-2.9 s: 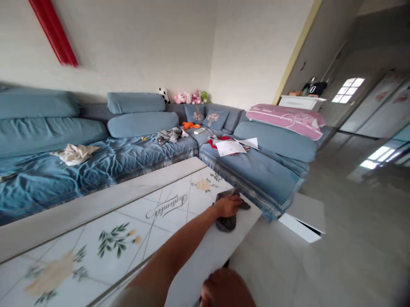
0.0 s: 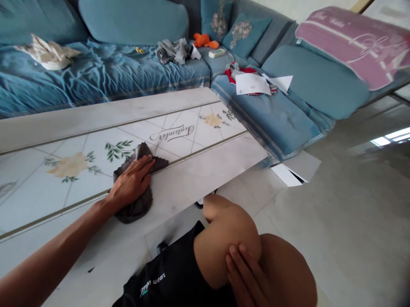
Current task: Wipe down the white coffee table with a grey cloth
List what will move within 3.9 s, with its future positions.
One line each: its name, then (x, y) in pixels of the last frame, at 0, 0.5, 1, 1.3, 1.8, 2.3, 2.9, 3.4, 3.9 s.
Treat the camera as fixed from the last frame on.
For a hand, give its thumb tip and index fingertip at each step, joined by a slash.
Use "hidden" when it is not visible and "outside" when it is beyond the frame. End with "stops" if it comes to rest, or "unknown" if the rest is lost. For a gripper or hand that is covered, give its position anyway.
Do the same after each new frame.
dark grey cloth: (136, 186) (167, 162) (179, 133) (151, 184) (136, 164) (162, 142) (136, 195) (164, 144) (160, 159)
left hand: (149, 172)/(155, 159) (177, 156)/(183, 145) (188, 131)/(189, 122) (162, 176)/(173, 161) (149, 154)/(149, 142) (173, 135)/(173, 132) (149, 190)/(157, 168) (174, 137)/(174, 129) (169, 154)/(176, 142)
right hand: (241, 279)/(226, 257) (221, 245)/(213, 225) (239, 221)/(233, 209) (240, 226)/(231, 215) (223, 252)/(218, 240) (229, 254)/(223, 249) (223, 250)/(216, 241) (241, 207)/(231, 206) (239, 210)/(233, 216)

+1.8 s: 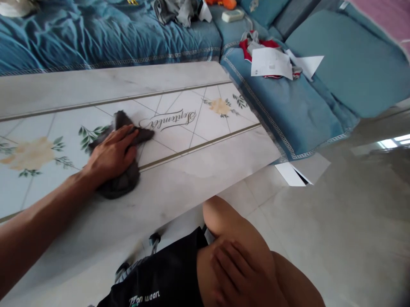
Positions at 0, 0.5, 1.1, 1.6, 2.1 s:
dark grey cloth: (120, 156) (154, 130) (115, 200) (157, 133) (151, 152)
left hand: (137, 145)/(139, 129) (168, 122)/(170, 118) (135, 190)/(145, 166) (170, 125)/(172, 114) (163, 146)/(172, 131)
right hand: (219, 283)/(213, 259) (226, 284)/(218, 273) (220, 277)/(211, 261) (246, 225)/(232, 219) (244, 229)/(235, 231)

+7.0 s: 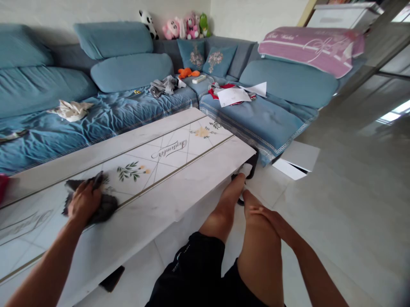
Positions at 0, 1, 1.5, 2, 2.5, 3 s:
dark grey cloth: (90, 200) (121, 182) (114, 187) (135, 176) (138, 182) (143, 183)
left hand: (100, 185)/(97, 179) (128, 171)/(128, 160) (123, 178)/(123, 165) (142, 166)/(143, 159) (146, 172)/(151, 164) (151, 175)/(156, 164)
right hand: (261, 206)/(252, 212) (225, 224)/(235, 218) (222, 209)/(234, 207) (221, 209)/(232, 208) (222, 209)/(230, 208) (221, 209)/(226, 206)

